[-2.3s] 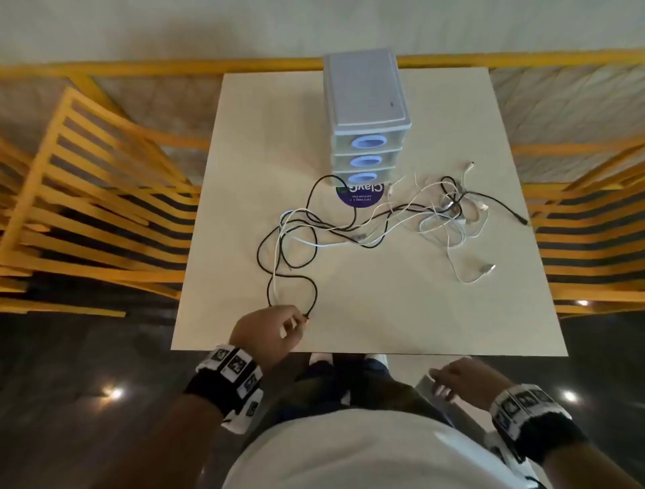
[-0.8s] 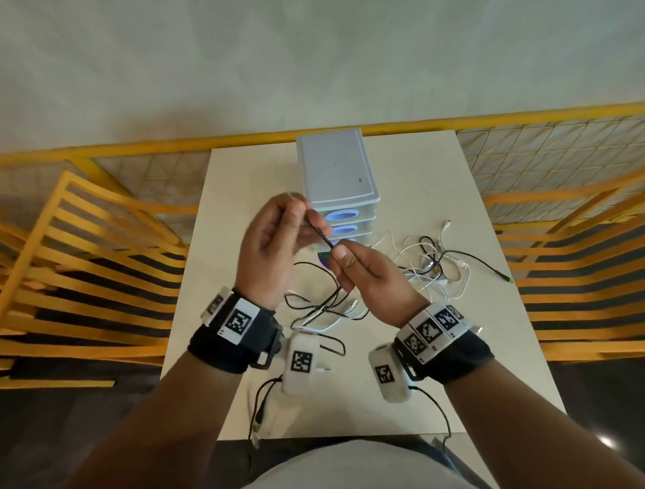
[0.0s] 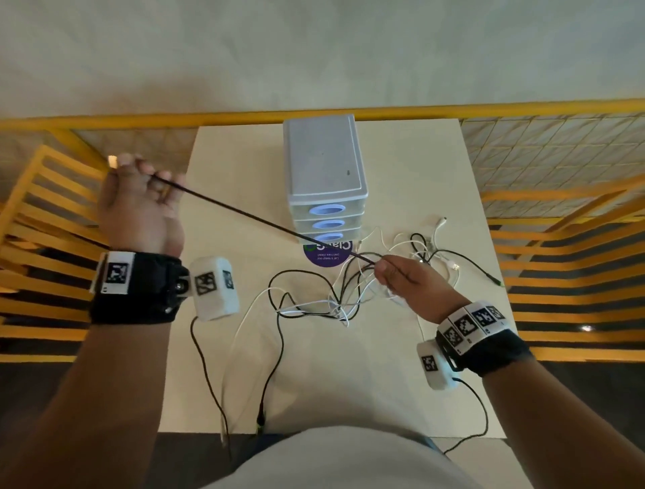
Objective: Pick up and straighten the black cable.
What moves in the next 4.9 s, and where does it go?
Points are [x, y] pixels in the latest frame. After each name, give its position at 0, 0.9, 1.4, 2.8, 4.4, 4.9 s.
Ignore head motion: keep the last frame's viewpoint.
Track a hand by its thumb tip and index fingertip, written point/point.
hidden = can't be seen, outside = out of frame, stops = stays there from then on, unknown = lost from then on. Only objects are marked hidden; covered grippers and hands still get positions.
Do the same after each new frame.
black cable with orange plugs: [270, 224] [332, 239] [259, 200] [306, 239] [272, 195] [261, 173]
left hand: [129, 160]/[147, 164] [308, 219]/[316, 221] [120, 114]/[139, 115] [259, 211]/[267, 206] [159, 114]/[171, 108] unknown
right hand: [379, 263]/[384, 286] [357, 244]/[360, 272] [371, 261]/[377, 288] [347, 254]/[349, 283] [346, 264]/[344, 285] [362, 280]/[360, 289]

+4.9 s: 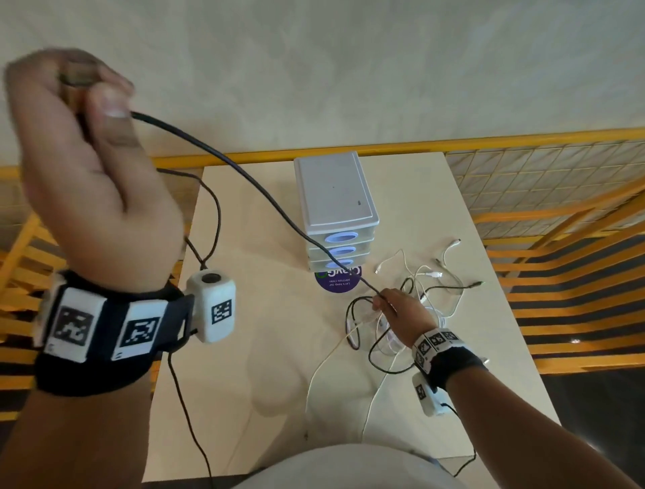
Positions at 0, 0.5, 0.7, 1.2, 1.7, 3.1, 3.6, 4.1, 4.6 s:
black cable with orange plugs: [277, 207] [306, 215] [330, 216] [361, 295] [360, 292] [339, 271] [363, 385] [359, 385] [361, 380]
black cable with green plugs: [373, 328] [373, 328] [373, 328] [373, 328] [373, 328] [373, 328] [373, 328] [373, 328] [360, 341]
right hand: [378, 301]/[376, 311] [381, 272]/[382, 277] [382, 261]/[383, 267] [367, 297]/[367, 310] [365, 300]/[368, 311] [365, 289]/[366, 316] [453, 302]/[445, 313] [382, 388]/[393, 364] [421, 349]/[423, 351]

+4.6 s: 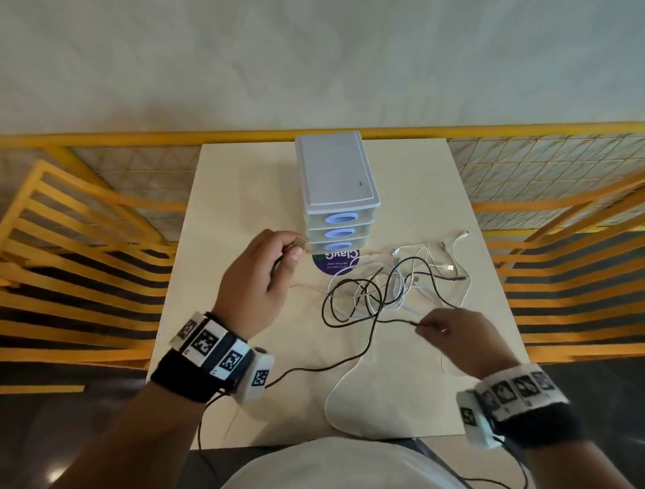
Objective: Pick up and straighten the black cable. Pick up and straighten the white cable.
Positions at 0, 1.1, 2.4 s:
black cable with orange plugs: [358, 355] [337, 357] [325, 344]
black cable with green plugs: [363, 308] [334, 311] [299, 247]
left hand: [291, 249]/[300, 245] [328, 243]/[335, 227] [140, 90]/[149, 96]
right hand: [417, 330]/[419, 332] [325, 257]/[331, 253] [370, 291]/[368, 306]

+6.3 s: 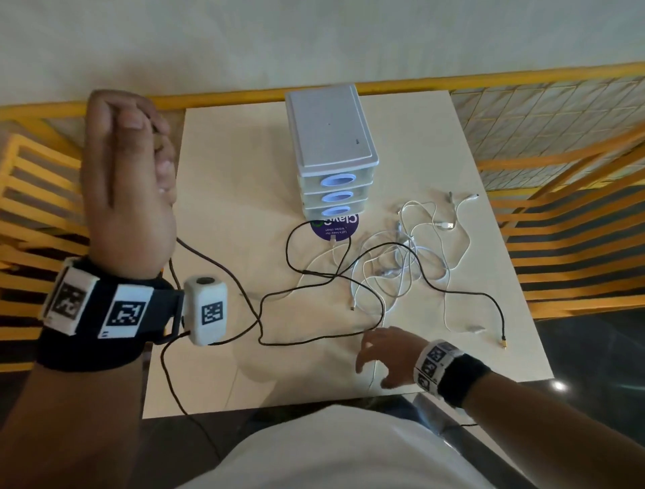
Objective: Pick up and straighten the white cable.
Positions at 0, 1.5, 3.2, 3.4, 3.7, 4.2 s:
black cable with orange plugs: [322, 292] [346, 344] [300, 278] [293, 284] [307, 282] [316, 283]
black cable with green plugs: [312, 339] [323, 277] [321, 317] [314, 330] [336, 329] [344, 331]
white cable with audio jack: [378, 348] [328, 274] [262, 173] [236, 183] [299, 270] [334, 324]
left hand: [123, 116]/[140, 129] [341, 216]/[339, 209] outside [130, 79]/[99, 55] [293, 164]/[293, 158] [326, 178]/[326, 174]
right hand: [378, 383]/[359, 370] [339, 285]/[335, 290] [492, 248]/[485, 276] [438, 252]/[448, 261] [393, 252]/[387, 277] [347, 231]/[348, 212]

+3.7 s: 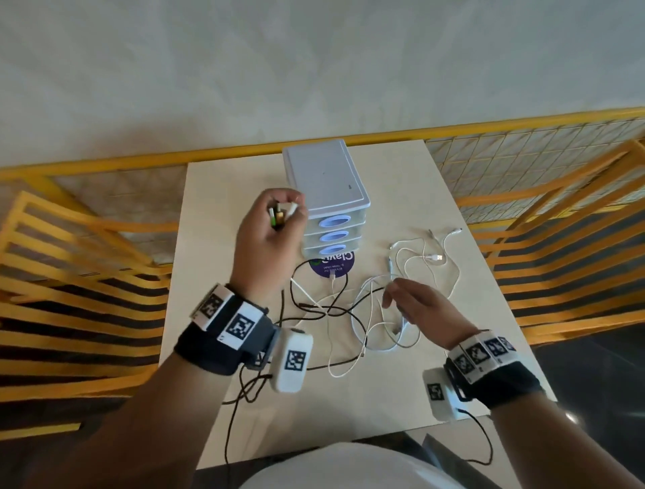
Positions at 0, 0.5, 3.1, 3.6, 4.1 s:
black cable with orange plugs: [317, 315] [327, 315] hidden [356, 329] [362, 325]
white cable with audio jack: [314, 302] [346, 349] hidden hidden [251, 315]
left hand: [301, 210]/[302, 205] [331, 221]/[331, 217] unknown
right hand: [391, 284]/[388, 308] [350, 267]/[349, 250] unknown

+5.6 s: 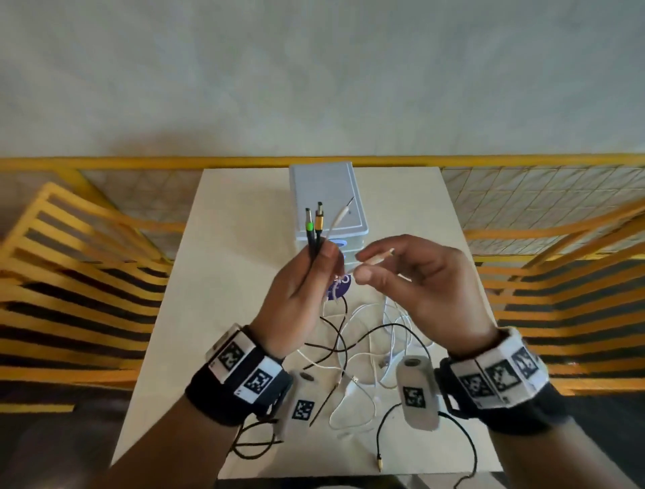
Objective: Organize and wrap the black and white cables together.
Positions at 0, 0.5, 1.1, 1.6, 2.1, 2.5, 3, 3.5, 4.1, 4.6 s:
black cable with orange plugs: [338, 348] [318, 353] [306, 359] [306, 359] [303, 375] [274, 307] [256, 298] [276, 325] [318, 316] [255, 250]
black cable with green plugs: [341, 375] [323, 389] [322, 396] [327, 397] [303, 409] [274, 309] [256, 300] [270, 337] [318, 318] [257, 258]
white cable with audio jack: [307, 358] [288, 369] [292, 370] [301, 371] [306, 386] [268, 299] [235, 279] [250, 266] [313, 313] [261, 250]
white USB cable: [368, 338] [330, 340] [326, 377] [321, 383] [312, 399] [273, 312] [257, 305] [288, 339] [316, 327] [278, 277]
left hand: [330, 244]/[347, 269] [306, 259]/[328, 262] [319, 296]/[325, 328] [342, 273]/[323, 269] [275, 212]/[279, 245] [181, 165]/[184, 200] unknown
right hand: [361, 278]/[363, 262] [315, 260]/[324, 269] [316, 269]/[293, 284] [317, 277]/[303, 289] [292, 302]/[288, 329] [305, 329]/[308, 356] [340, 346]/[349, 370] [343, 317]/[352, 344] [330, 319]/[335, 343] [320, 320]/[322, 334]

